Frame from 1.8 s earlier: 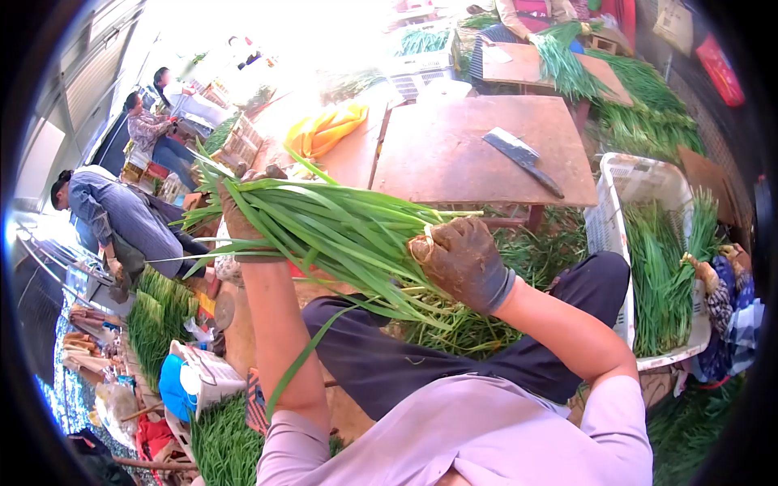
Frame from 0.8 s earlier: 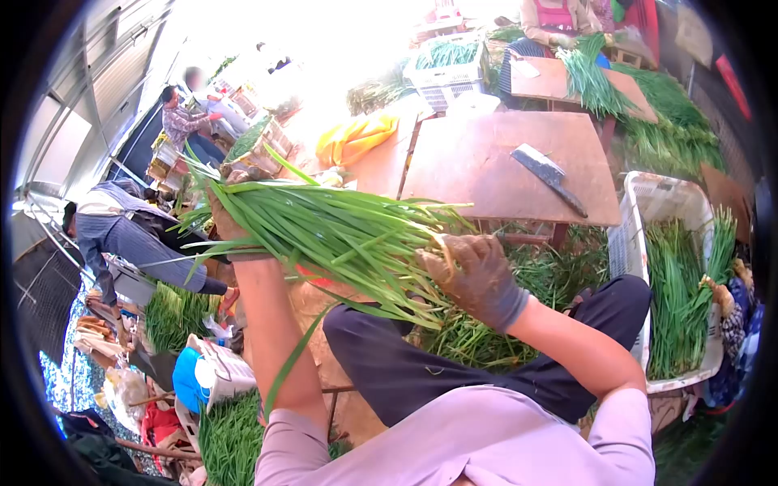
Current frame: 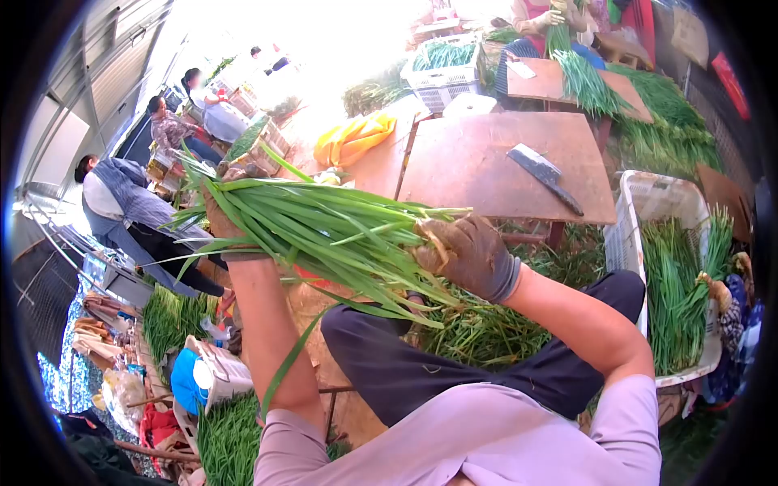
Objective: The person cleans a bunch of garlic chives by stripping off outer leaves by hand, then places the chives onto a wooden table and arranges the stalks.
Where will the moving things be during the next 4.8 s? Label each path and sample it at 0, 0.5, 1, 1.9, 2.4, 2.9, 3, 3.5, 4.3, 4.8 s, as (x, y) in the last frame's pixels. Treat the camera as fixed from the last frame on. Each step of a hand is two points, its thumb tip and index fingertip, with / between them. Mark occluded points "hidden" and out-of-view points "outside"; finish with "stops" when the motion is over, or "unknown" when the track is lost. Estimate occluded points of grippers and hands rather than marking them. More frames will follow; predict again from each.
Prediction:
bunch of garlic chives: (319, 231) (303, 229) (317, 232) (322, 244) (329, 245) (331, 248) (334, 246) (339, 248) (343, 248) (334, 248)
left hand: (203, 173)/(220, 172) (193, 194)/(213, 184) (204, 191)/(226, 183) (212, 184)/(220, 186) (218, 192)/(231, 187) (223, 191)/(231, 190) (226, 188)/(235, 186) (254, 195)/(268, 195) (239, 188)/(251, 189) (235, 192)/(244, 196)
right hand: (427, 254)/(421, 244) (480, 307)/(479, 300) (432, 298)/(424, 285) (446, 320)/(438, 299) (442, 316)/(438, 299) (461, 312)/(455, 302) (458, 314)/(452, 298) (441, 275)/(424, 288) (445, 299)/(438, 301) (492, 316)/(485, 315)

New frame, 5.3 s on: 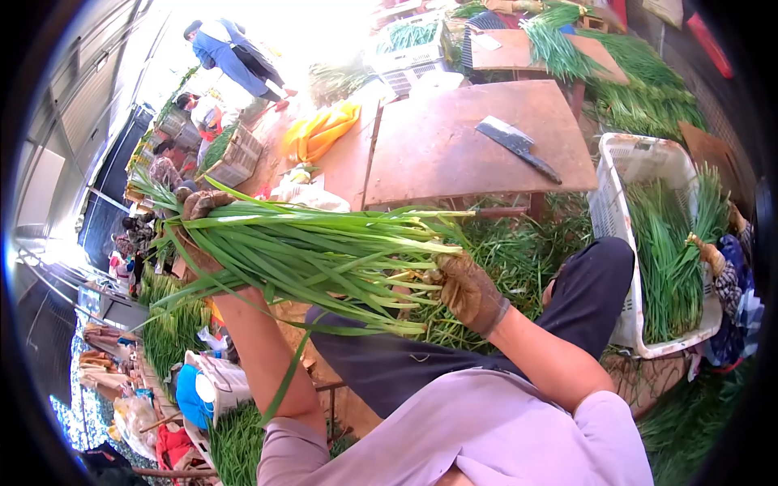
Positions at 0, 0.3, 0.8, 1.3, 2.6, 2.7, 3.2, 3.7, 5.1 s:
bunch of garlic chives: (299, 253) (287, 251) (299, 259) (303, 258) (284, 262) (289, 262) (275, 270) (278, 267) (284, 241)
left hand: (178, 213)/(182, 206) (194, 213)/(215, 205) (175, 222)/(213, 214) (177, 219)/(189, 229) (167, 219)/(167, 227) (171, 218)/(169, 206) (155, 222)/(153, 214) (134, 211)/(132, 212) (151, 183)/(163, 198)
right hand: (434, 290)/(423, 268) (399, 289)/(390, 256) (434, 288)/(426, 259) (451, 276)/(452, 259) (466, 282)/(471, 257) (436, 272)/(439, 247) (519, 306)/(520, 296) (441, 258)/(432, 242) (418, 285)/(407, 262)

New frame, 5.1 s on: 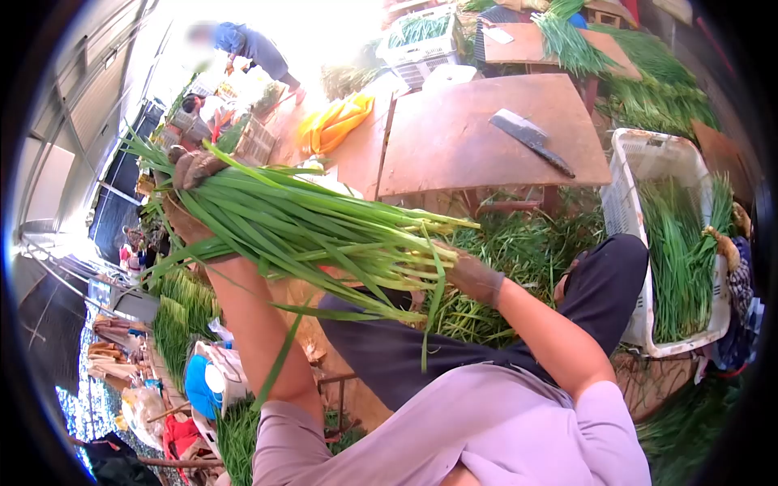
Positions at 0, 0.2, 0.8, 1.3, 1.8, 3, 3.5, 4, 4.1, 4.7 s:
bunch of garlic chives: (298, 228) (298, 225) (302, 218) (306, 193) (357, 139) (530, 144) (550, 156) (564, 149) (563, 158) (555, 167)
left hand: (164, 171)/(176, 186) (155, 176)/(171, 179) (171, 161)/(181, 170) (180, 141)/(205, 132) (272, 68)/(313, 84) (545, 124)/(497, 45) (501, 243)/(496, 225) (514, 163)/(515, 160) (501, 170)/(500, 164) (509, 242)/(512, 227)
right hand: (431, 275)/(421, 253) (436, 267)/(428, 258) (422, 262)/(417, 250) (489, 295)/(497, 281) (514, 170)/(501, 150) (535, 122)/(525, 94) (569, 119)/(553, 85) (582, 120)/(563, 93) (586, 119)/(568, 93) (578, 123)/(560, 96)

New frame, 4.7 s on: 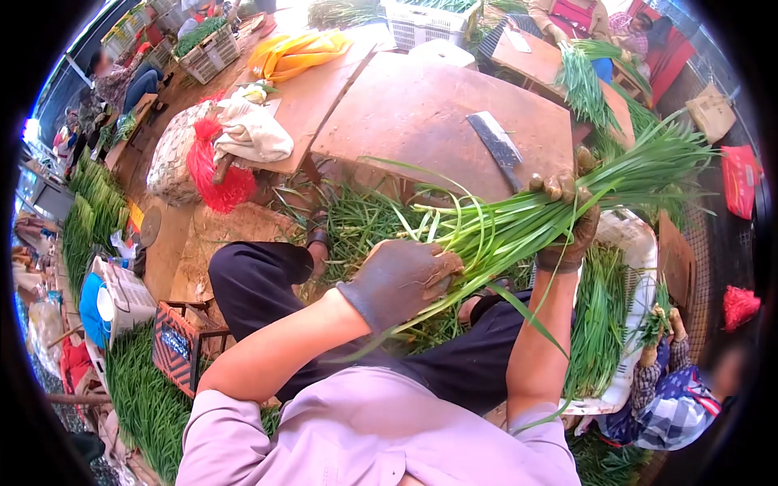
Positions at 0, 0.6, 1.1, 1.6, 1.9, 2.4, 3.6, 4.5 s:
bunch of garlic chives: (535, 221) (530, 228) (530, 227) (530, 240) (543, 245) stops
left hand: (444, 282)/(454, 265) (407, 242)/(404, 218) (426, 282)/(440, 227) (387, 268)/(387, 249) (355, 268)/(355, 258) (393, 277)/(396, 248) (433, 260)/(434, 250) (421, 257)/(423, 226)
right hand: (587, 192)/(582, 149) (597, 198)/(591, 152) (586, 198)/(582, 153) (609, 205)/(606, 169) (618, 208)/(614, 180) (631, 215)/(625, 183) (617, 206)/(612, 173) (622, 205)/(618, 178)

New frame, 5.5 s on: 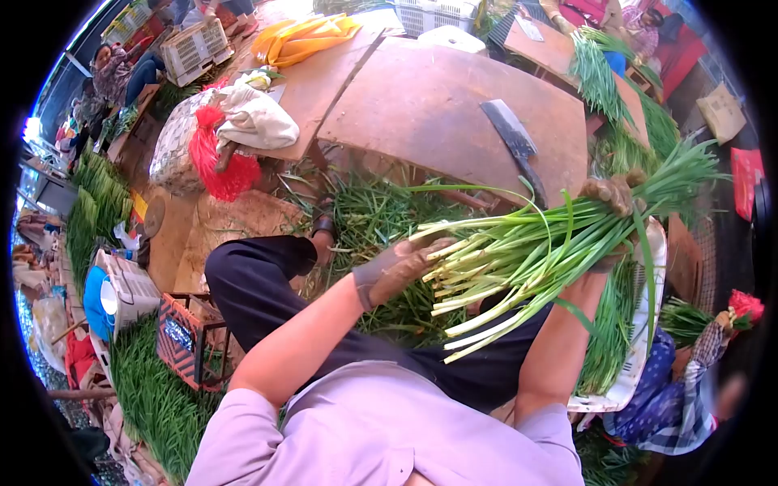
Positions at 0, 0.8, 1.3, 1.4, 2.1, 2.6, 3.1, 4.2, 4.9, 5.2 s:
left hand: (441, 252)/(455, 235) (398, 280)/(387, 285) (471, 253)/(467, 244) (473, 247)/(467, 240) (344, 284)/(340, 280) (474, 263)/(458, 250) (474, 268)/(468, 261) (479, 270)/(469, 253) (472, 273)/(471, 265) (462, 267)/(467, 261)
right hand: (642, 204)/(645, 177) (641, 206)/(644, 181) (639, 209)/(637, 176) (640, 209)/(637, 177) (647, 204)/(646, 178) (637, 203)/(632, 174) (629, 200)/(623, 180) (627, 200)/(625, 171) (633, 202)/(631, 172) (632, 203)/(629, 177)

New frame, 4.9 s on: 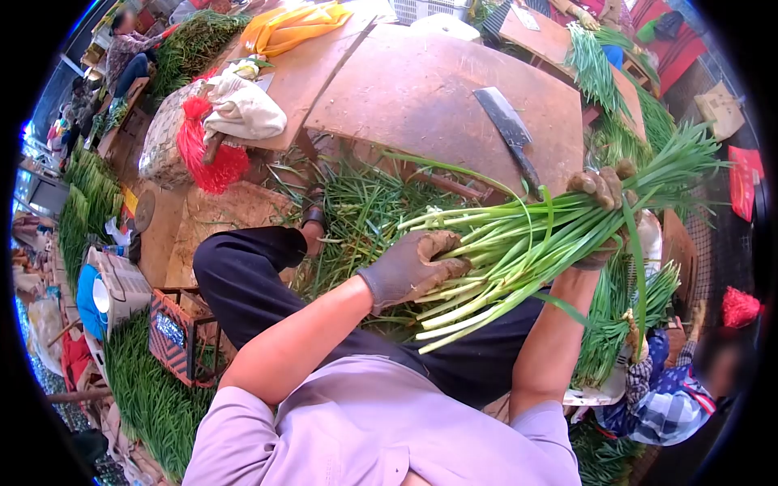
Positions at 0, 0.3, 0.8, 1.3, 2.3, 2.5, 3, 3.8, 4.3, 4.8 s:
bunch of garlic chives: (553, 228) (552, 228) (555, 226) (556, 226) (556, 229) (547, 218) (509, 217) (505, 223) (500, 216) (502, 212)
left hand: (464, 267)/(463, 258) (454, 260)/(459, 254) (383, 262)/(377, 260) (415, 257)/(426, 252) (351, 232)/(337, 232) (347, 255)/(346, 245) (419, 240)/(430, 222) (453, 268)/(463, 234) (459, 216)/(458, 207) (418, 234)/(423, 217)
right hand: (634, 196)/(632, 165) (633, 197)/(630, 170) (643, 205)/(637, 168) (634, 192)/(635, 168) (641, 196)/(636, 168) (632, 187)/(625, 161) (583, 160)/(573, 152) (578, 159)/(568, 166) (569, 161)/(553, 154) (570, 162)/(556, 160)

